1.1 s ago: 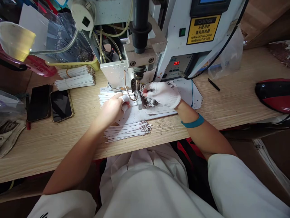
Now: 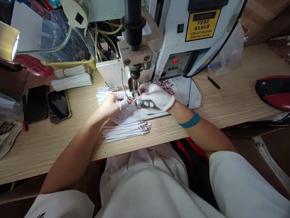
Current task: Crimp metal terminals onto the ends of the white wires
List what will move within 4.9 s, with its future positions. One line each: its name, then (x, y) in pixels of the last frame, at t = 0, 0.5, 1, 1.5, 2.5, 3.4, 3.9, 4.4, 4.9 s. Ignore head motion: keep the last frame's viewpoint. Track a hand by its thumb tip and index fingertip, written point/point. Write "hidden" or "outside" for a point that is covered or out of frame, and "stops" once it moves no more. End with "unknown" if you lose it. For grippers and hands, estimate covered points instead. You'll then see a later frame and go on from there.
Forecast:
white wire: (126, 101) (126, 101) (122, 105) hidden hidden hidden hidden hidden hidden
small metal terminal: (137, 97) (137, 97) (135, 105) hidden hidden hidden hidden hidden hidden
small metal terminal: hidden hidden hidden (144, 99) (137, 97) (138, 97) (135, 103) hidden hidden
left hand: (132, 103)/(129, 104) (131, 102)/(129, 104) (129, 109)/(128, 110) unknown
right hand: (138, 98)/(141, 92) (137, 98)/(141, 92) (147, 92)/(146, 90) (147, 99)/(147, 101) (138, 98)/(139, 94) (138, 98)/(140, 93) (145, 91)/(145, 88) (146, 94)/(144, 96) (144, 92)/(144, 91)

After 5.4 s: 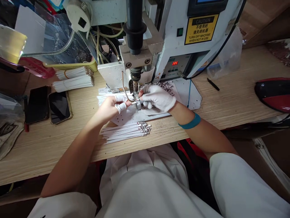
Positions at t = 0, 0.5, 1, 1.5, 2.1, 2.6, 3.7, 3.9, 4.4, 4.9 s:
white wire: (124, 102) (126, 102) (126, 102) (126, 101) (122, 112) hidden hidden hidden hidden hidden
small metal terminal: hidden hidden hidden hidden hidden (148, 97) (138, 98) stops
left hand: (133, 104)/(129, 106) (132, 104)/(131, 106) (131, 104)/(131, 106) (132, 103)/(130, 105) (128, 113)/(128, 113) (124, 105)/(125, 106) (133, 104)/(130, 105) (134, 103)/(131, 104) (130, 104)/(130, 105) (132, 104)/(130, 103)
right hand: (140, 98)/(141, 95) (139, 99)/(140, 95) (140, 100)/(141, 95) (139, 100)/(140, 95) (154, 96)/(151, 97) (149, 97)/(149, 97) (140, 99)/(140, 96) stops

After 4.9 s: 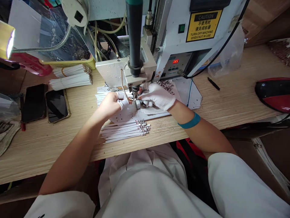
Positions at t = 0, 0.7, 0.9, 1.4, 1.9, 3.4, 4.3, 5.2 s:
white wire: (125, 100) (127, 123) hidden hidden hidden hidden hidden hidden
white wire: hidden hidden hidden (122, 101) (122, 101) (100, 119) (112, 109) (119, 100)
small metal terminal: (137, 97) (142, 123) hidden hidden hidden hidden hidden hidden
left hand: (131, 103)/(129, 103) (120, 123)/(128, 124) (120, 104)/(123, 103) (127, 102)/(126, 102) (123, 104)/(127, 106) (86, 103)/(87, 103) (116, 112)/(113, 109) (129, 105)/(126, 106)
right hand: (138, 98)/(139, 93) (147, 92)/(145, 90) (150, 90)/(146, 90) (149, 100)/(147, 102) (149, 101)/(148, 103) (110, 117)/(110, 115) (145, 114)/(141, 115) (139, 98)/(139, 95)

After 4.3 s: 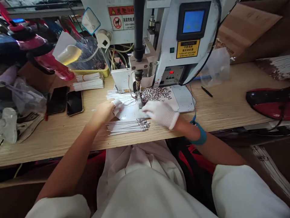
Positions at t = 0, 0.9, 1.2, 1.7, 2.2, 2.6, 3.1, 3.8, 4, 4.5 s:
white wire: (119, 106) (125, 99) (125, 99) (125, 99) (126, 100) (127, 99) (124, 116) (125, 128) stops
small metal terminal: hidden (139, 97) (139, 97) (139, 97) (140, 98) (139, 97) (138, 118) stops
left hand: (122, 109)/(119, 107) (133, 102)/(130, 104) (134, 102)/(132, 103) (133, 102)/(133, 104) (133, 102)/(132, 104) (134, 102)/(132, 103) (130, 115)/(131, 116) (126, 100)/(130, 101) (128, 99)/(130, 100) (129, 100)/(130, 101)
right hand: (145, 111)/(142, 112) (141, 97)/(141, 95) (140, 97)/(141, 96) (140, 97)/(141, 95) (139, 97)/(141, 95) (139, 97)/(142, 95) (150, 95)/(145, 96) (147, 99)/(146, 100) (150, 98)/(148, 99) (150, 99)/(149, 100)

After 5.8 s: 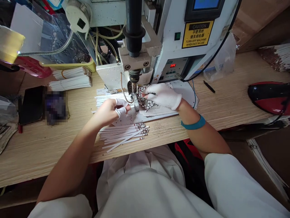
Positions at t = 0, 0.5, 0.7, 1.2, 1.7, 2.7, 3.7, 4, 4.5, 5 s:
white wire: (121, 107) (122, 104) (123, 103) (124, 102) (124, 102) (126, 125) hidden hidden hidden hidden
white wire: hidden hidden hidden hidden hidden hidden hidden (118, 108) (121, 102) (123, 102)
small metal terminal: (142, 96) (137, 98) (137, 98) (136, 99) (137, 99) (141, 124) hidden hidden hidden hidden
small metal terminal: hidden hidden hidden hidden hidden hidden (141, 95) (141, 94) (136, 99) (136, 99)
left hand: (130, 111)/(127, 113) (132, 106)/(127, 109) (132, 105)/(128, 107) (131, 105)/(129, 106) (131, 105)/(129, 104) (116, 124)/(126, 121) (122, 110)/(123, 109) (124, 112)/(125, 114) (130, 105)/(128, 105) (130, 105)/(128, 106)
right hand: (145, 96)/(143, 97) (139, 97)/(140, 95) (138, 100)/(138, 96) (137, 100)/(138, 96) (137, 101)/(138, 95) (149, 94)/(146, 94) (140, 97)/(143, 94) (141, 96)/(142, 93) (136, 99)/(138, 96) (136, 100)/(138, 97)

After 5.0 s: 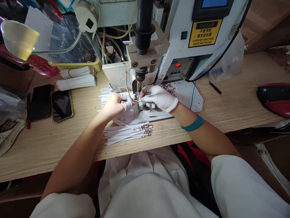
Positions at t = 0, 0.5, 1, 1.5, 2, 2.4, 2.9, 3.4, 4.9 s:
white wire: (127, 101) (127, 101) (127, 101) (126, 105) (130, 100) (130, 99) (130, 99) (146, 97) hidden
white wire: hidden hidden hidden hidden (117, 131) (118, 131) (117, 132) (114, 128) (127, 101)
small metal terminal: (140, 98) (141, 98) (140, 98) (140, 106) (141, 98) (141, 97) (141, 97) (156, 93) hidden
left hand: (134, 104)/(132, 105) (134, 104)/(132, 104) (136, 105)/(132, 105) (138, 109)/(131, 113) (135, 103)/(133, 105) (135, 102)/(134, 104) (136, 102)/(134, 104) (111, 114)/(115, 112) (132, 105)/(130, 107)
right hand: (141, 99)/(142, 96) (141, 99)/(143, 96) (142, 99)/(144, 94) (143, 104)/(146, 98) (141, 99)/(144, 94) (141, 99)/(144, 94) (141, 99)/(144, 95) (157, 92)/(160, 86) (143, 100)/(143, 96)

